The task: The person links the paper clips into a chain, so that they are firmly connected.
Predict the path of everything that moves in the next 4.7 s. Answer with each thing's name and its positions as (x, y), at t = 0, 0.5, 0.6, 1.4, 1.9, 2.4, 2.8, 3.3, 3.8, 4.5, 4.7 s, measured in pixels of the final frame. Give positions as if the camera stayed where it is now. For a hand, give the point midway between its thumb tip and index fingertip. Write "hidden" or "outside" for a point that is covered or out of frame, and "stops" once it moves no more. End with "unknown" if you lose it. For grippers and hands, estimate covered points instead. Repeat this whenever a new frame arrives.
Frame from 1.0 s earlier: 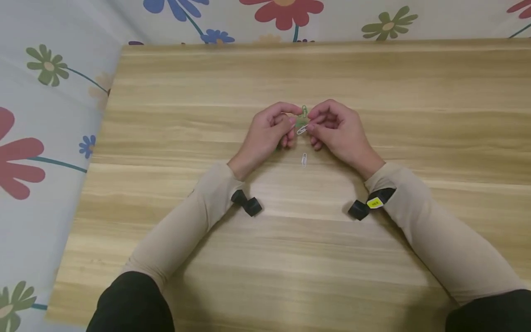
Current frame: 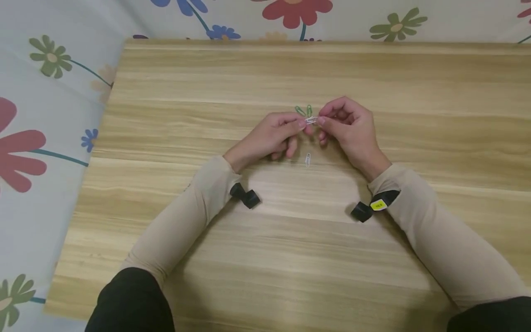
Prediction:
paper clip chain: (297, 129) (270, 153) (269, 153) (269, 155) (270, 155) (270, 156) (272, 158) (276, 158) (278, 157) (281, 151) (282, 152)
white paper clip: (312, 121) (288, 104) (290, 103) (293, 105) (294, 107) (299, 113) (304, 115) (312, 124) (313, 122) (305, 138) (299, 140)
green paper clip: (309, 111) (309, 111) (311, 111) (319, 117) (321, 124) (315, 125) (315, 118) (314, 122) (315, 126) (313, 124) (310, 128)
left hand: (301, 129) (283, 112) (284, 111) (287, 113) (288, 115) (291, 121) (295, 122) (302, 128) (303, 128) (306, 133) (302, 135)
right hand: (313, 118) (305, 110) (303, 110) (319, 122) (320, 127) (312, 130) (315, 116) (318, 118) (320, 119) (316, 120) (311, 123)

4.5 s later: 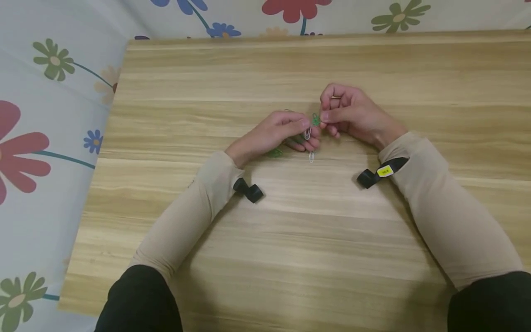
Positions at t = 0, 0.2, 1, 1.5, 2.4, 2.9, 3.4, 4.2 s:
paper clip chain: (284, 148) (285, 148) (276, 132) (275, 134) (276, 139) (276, 142) (272, 150) (259, 146)
white paper clip: (307, 134) (301, 136) (277, 105) (277, 106) (283, 120) hidden hidden hidden
green paper clip: (315, 119) (312, 123) (278, 91) (278, 92) (292, 106) (301, 107) (303, 104) hidden
green paper clip: (317, 124) hidden hidden hidden (321, 123) (309, 102) (311, 100) (293, 94)
left hand: (308, 129) (304, 131) (278, 99) (276, 101) (285, 115) (295, 118) (296, 115) (280, 107)
right hand: (318, 115) (313, 118) (309, 123) (323, 129) (308, 115) (306, 101) (310, 99) (294, 113)

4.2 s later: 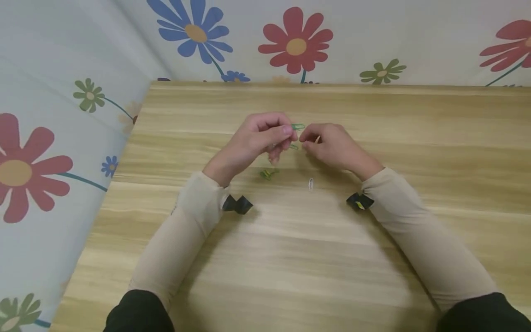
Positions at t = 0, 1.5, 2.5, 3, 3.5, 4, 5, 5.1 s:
white paper clip: (311, 184) (311, 188) (321, 136) (316, 138) (314, 140) (320, 141) (288, 112) (287, 111)
green paper clip: (298, 127) (290, 116) (306, 134) (308, 139) (311, 142) (306, 143) hidden hidden
left hand: (287, 137) (283, 128) (295, 143) (297, 148) (303, 150) (292, 148) (282, 129) (281, 127)
right hand: (296, 144) (301, 177) (315, 139) (315, 140) (315, 143) (314, 146) (288, 147) (287, 148)

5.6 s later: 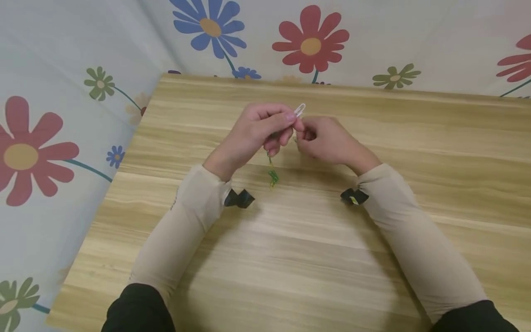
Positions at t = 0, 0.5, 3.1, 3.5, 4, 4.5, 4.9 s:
paper clip chain: (272, 169) (275, 171) (345, 148) (323, 169) (321, 173) (323, 173) (331, 155)
white paper clip: (300, 110) (305, 119) (397, 109) (347, 132) (334, 138) (337, 140) (347, 137)
green paper clip: (304, 137) (315, 115) (388, 84) (332, 116) (319, 120) (321, 123) (331, 119)
left hand: (291, 126) (292, 133) (299, 121) (301, 115) (302, 119) stops
right hand: (295, 143) (311, 122) (375, 89) (330, 114) (318, 119) (319, 119) (325, 116)

